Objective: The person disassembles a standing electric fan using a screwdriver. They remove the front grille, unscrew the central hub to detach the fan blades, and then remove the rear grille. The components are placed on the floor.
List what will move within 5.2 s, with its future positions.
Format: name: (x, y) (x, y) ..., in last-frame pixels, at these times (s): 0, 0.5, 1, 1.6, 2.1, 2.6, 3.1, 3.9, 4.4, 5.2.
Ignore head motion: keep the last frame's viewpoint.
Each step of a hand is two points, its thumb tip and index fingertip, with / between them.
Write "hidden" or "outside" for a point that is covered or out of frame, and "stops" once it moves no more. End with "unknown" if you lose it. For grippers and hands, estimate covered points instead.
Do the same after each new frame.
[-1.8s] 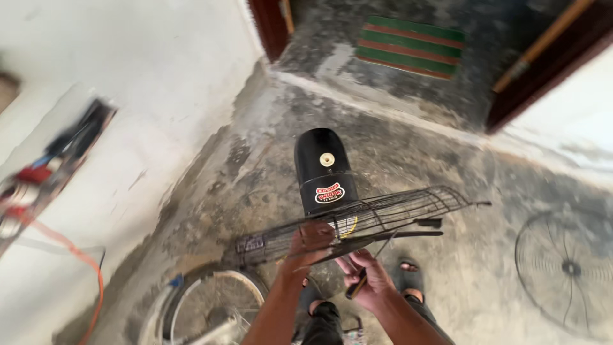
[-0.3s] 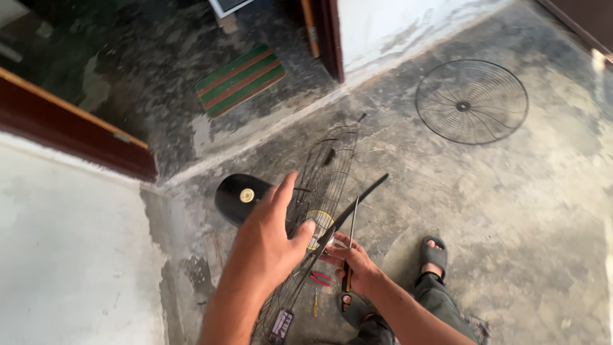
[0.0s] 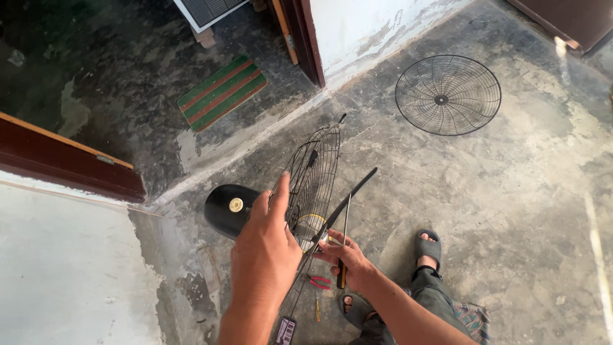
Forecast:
screwdriver with black and yellow handle: (344, 244) (343, 244) (345, 240) (344, 240) (343, 238) (345, 237) (342, 241) (334, 239) (357, 234) (361, 250)
black fan blades with metal hub: (322, 237) (318, 242) (322, 237) (321, 238) (319, 239) (319, 240) (316, 244) (309, 243) (319, 231) (312, 239)
left hand: (285, 226)/(280, 167) (286, 230)/(286, 174) (290, 232)/(287, 171) (291, 236)/(287, 171) (289, 237)/(287, 172) (292, 239)/(290, 173) (290, 241)/(292, 175) (299, 233)/(296, 179) (325, 249)/(320, 231) (313, 247)/(304, 247)
right hand: (322, 242)/(327, 231) (321, 246)/(327, 233) (327, 248)/(329, 231) (323, 248)/(326, 232) (325, 247)/(326, 234) (323, 242)/(325, 233) (322, 235)/(317, 244) (318, 232)/(313, 239) (352, 231)/(349, 228) (351, 240)/(352, 243)

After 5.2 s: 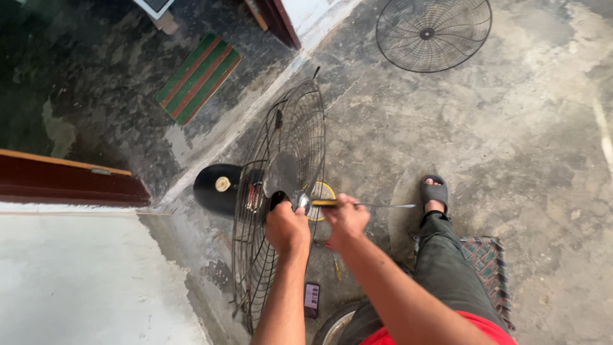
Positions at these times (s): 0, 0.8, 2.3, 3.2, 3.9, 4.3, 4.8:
screwdriver with black and yellow handle: (356, 203) (351, 213) (321, 200) (316, 189) (322, 194) (319, 196) (350, 213)
black fan blades with metal hub: (300, 202) (297, 202) (291, 199) (285, 198) (296, 206) stops
left hand: (302, 210)/(293, 212) (300, 209)/(292, 213) (291, 206)/(289, 219) (275, 217)/(269, 210) (327, 263)/(324, 245) (253, 221)/(218, 195) (242, 202)/(229, 190)
right hand: (345, 195)/(347, 198) (337, 202)/(338, 205) (301, 198)/(301, 202) (290, 200)/(301, 195) (297, 212)/(306, 189) (296, 208)/(304, 201) (335, 209)/(337, 216)

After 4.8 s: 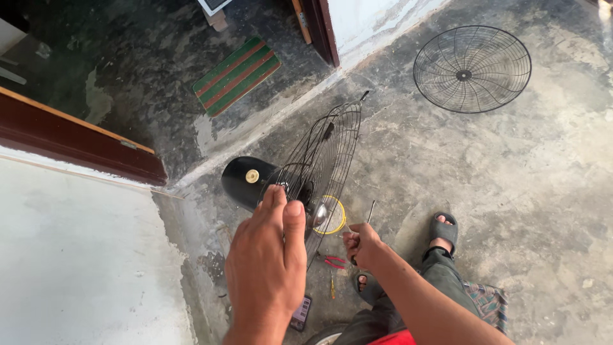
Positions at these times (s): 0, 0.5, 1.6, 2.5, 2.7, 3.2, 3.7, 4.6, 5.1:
screwdriver with black and yellow handle: (364, 234) (366, 227) (370, 213) (407, 125) (394, 106) (337, 91) (301, 63) (255, 52) (228, 66)
left hand: (293, 203)/(277, 189) (295, 195)/(284, 179) (287, 213)/(272, 196) (385, 115)/(368, 111) (377, 106)/(360, 101) (318, 73)/(305, 72) (277, 51)/(265, 60) (245, 52)/(239, 71) (232, 63)/(230, 84)
right hand: (350, 227)/(351, 234) (353, 222)/(351, 225) (360, 199)/(357, 205) (394, 125)/(388, 133) (384, 110)/(380, 117) (327, 96)/(329, 106) (297, 67)/(297, 79) (254, 58)/(257, 66) (229, 70)/(234, 79)

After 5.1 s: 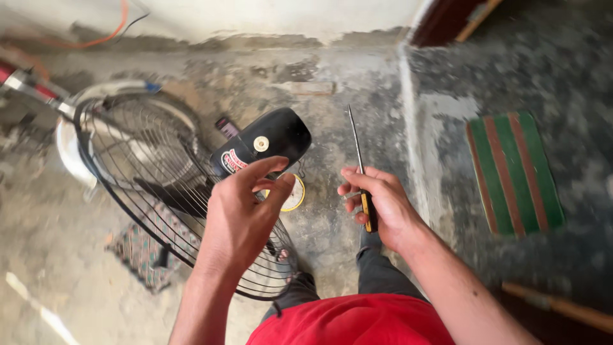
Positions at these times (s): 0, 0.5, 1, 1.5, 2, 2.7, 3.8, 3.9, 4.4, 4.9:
screwdriver with black and yellow handle: (363, 175) (360, 139) (363, 168) (348, 180) (333, 159) (320, 149) (304, 158) (303, 158) (311, 154) (323, 141)
small metal screw: hidden hidden hidden hidden hidden hidden hidden hidden (300, 162) (317, 149)
left hand: (289, 178)/(282, 161) (318, 191)/(299, 182) (323, 239)/(302, 229) (295, 261)/(283, 251) (289, 203)/(282, 200) (287, 180)/(285, 180) (279, 173)/(277, 173) (280, 172)/(278, 172) (300, 162)/(298, 161) (316, 149)/(316, 148)
right hand: (349, 173)/(346, 176) (350, 146)/(345, 149) (358, 177)/(352, 179) (342, 183)/(336, 185) (328, 163)/(327, 165) (313, 152)/(314, 155) (300, 161)/(301, 164) (300, 162)/(301, 164) (306, 156)/(306, 159) (319, 146)/(319, 148)

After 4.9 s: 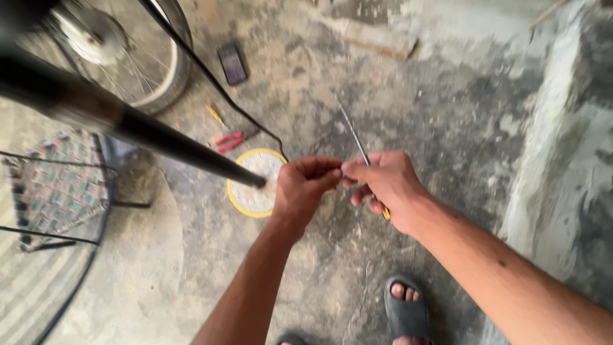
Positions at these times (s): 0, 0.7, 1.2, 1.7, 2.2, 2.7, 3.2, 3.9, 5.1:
small metal screw: (341, 172) (335, 256) hidden hidden hidden hidden hidden hidden hidden
left hand: (339, 173)/(342, 166) (310, 248)/(345, 216) unknown
right hand: (348, 169)/(346, 174) (347, 248)/(344, 263) unknown

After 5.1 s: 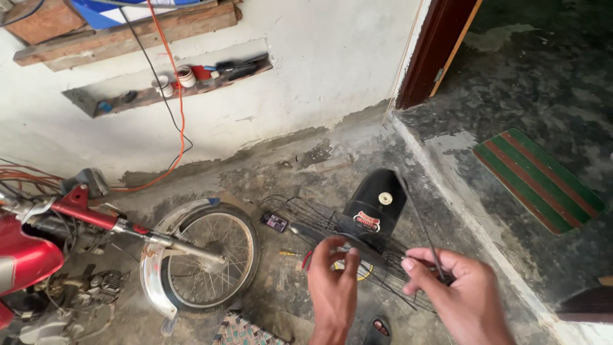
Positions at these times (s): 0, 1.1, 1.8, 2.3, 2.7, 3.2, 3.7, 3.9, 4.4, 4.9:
screwdriver with black and yellow handle: (430, 247) (447, 162) (407, 177) (393, 195) (390, 194) (379, 220) hidden hidden hidden hidden
small metal screw: hidden hidden hidden hidden hidden hidden (289, 199) (276, 211) (234, 250) (198, 275)
left hand: (356, 251)/(344, 239) (337, 212)/(326, 198) (373, 179)/(373, 179) (374, 193)/(374, 190) (372, 197)/(371, 195) (357, 195)/(357, 190) (293, 208)/(288, 201) (276, 217)/(274, 211) (234, 258)/(232, 249) (196, 285)/(201, 277)
right hand: (406, 262)/(409, 257) (408, 214)/(404, 215) (413, 205)/(408, 198) (389, 215)/(396, 209) (390, 215)/(399, 206) (405, 218)/(407, 216) (377, 220)/(377, 223) (369, 189)/(362, 191) (286, 239)/(284, 232) (222, 258)/(225, 249)

